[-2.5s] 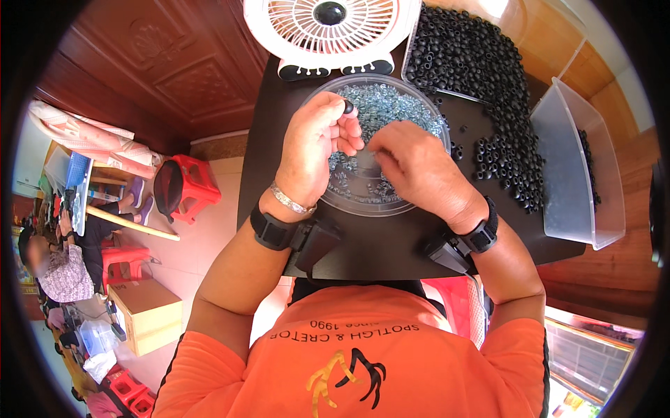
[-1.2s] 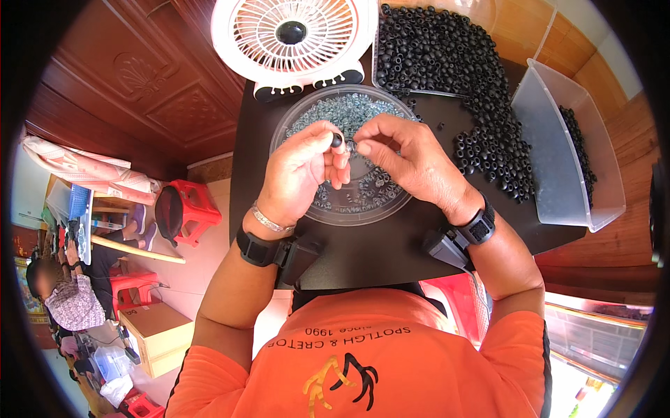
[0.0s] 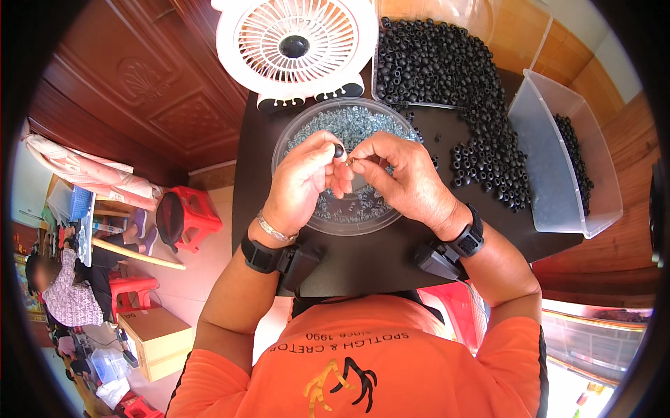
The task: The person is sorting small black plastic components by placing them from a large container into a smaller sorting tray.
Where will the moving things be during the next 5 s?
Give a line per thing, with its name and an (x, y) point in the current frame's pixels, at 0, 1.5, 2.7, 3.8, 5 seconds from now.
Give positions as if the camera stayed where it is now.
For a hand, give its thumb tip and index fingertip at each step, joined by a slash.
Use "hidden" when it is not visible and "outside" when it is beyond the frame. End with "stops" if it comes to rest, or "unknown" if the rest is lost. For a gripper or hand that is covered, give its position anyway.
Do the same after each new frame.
black plastic bead: (338, 150) (353, 165) (320, 142) (365, 173) (355, 167)
left hand: (326, 143)/(339, 158) (341, 158)/(359, 170) (307, 139)/(322, 150) (355, 165)/(369, 177) (343, 164)/(356, 173)
right hand: (361, 166)/(360, 162) (358, 177)/(356, 152) (396, 156)/(389, 148) (364, 152)/(363, 154) (371, 158)/(361, 152)

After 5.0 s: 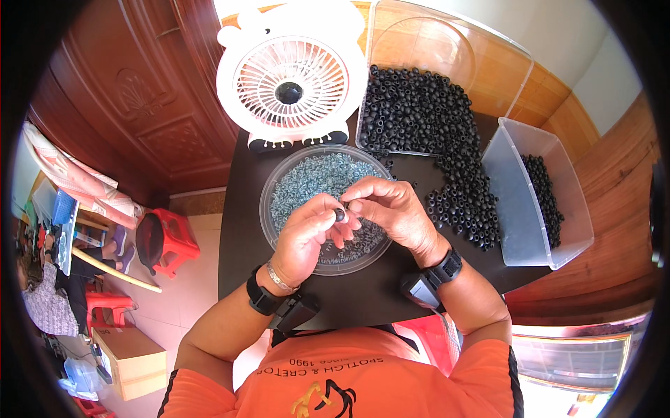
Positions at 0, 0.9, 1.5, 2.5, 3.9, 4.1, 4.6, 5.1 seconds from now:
black plastic bead: hidden hidden hidden hidden hidden (394, 185) (350, 217) (350, 217)
left hand: (329, 211)/(340, 219) (333, 210)/(342, 217) (335, 209)/(346, 217) (324, 215)/(340, 224) (330, 207)/(341, 213) (333, 209)/(344, 213) (341, 215)/(352, 217) (343, 213)/(350, 219)
right hand: (354, 206)/(345, 200) (358, 199)/(354, 198) (347, 210)/(347, 202) (338, 230)/(338, 213) (430, 190)/(427, 180) (398, 193)/(398, 176) (353, 228)/(349, 208) (347, 225)/(355, 208)

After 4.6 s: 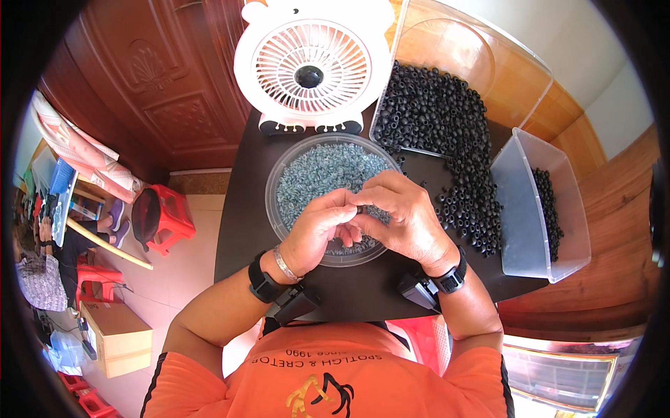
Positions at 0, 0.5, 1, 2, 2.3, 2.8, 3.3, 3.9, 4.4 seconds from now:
black plastic bead: (359, 209) (360, 209) (317, 171) (354, 202) (348, 199) (338, 194) (359, 214) (360, 215) (364, 219)
small translucent blue ring: hidden hidden hidden hidden hidden hidden hidden (367, 194) (365, 211)
left hand: (351, 206)/(361, 209) (353, 204)/(358, 212) (308, 168)/(320, 177) (347, 198)/(359, 204) (343, 199)/(351, 208) (330, 189)/(338, 198) (354, 212)/(361, 219) (355, 210)/(363, 218) (359, 217)/(361, 223)
right hand: (362, 221)/(361, 200) (356, 217)/(367, 200) (341, 242)/(337, 238) (361, 189)/(357, 191) (356, 201)/(357, 198) (426, 179)/(429, 176) (383, 180)/(381, 178) (373, 187)/(366, 188) (370, 208)/(366, 208)

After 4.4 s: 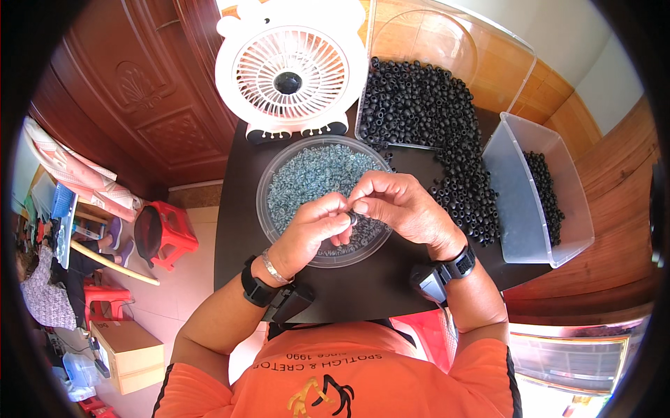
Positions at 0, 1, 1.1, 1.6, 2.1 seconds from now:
black plastic bead: (353, 218) (348, 214) (343, 207) stops
left hand: (347, 217)/(350, 223) (343, 209)/(347, 219) (339, 208)/(343, 215) (334, 201)/(341, 209) (333, 201)/(352, 210)
right hand: (357, 207)/(353, 207) (351, 202)/(350, 201) (349, 208)/(348, 199) (342, 216)/(343, 193) (344, 214)/(348, 190)

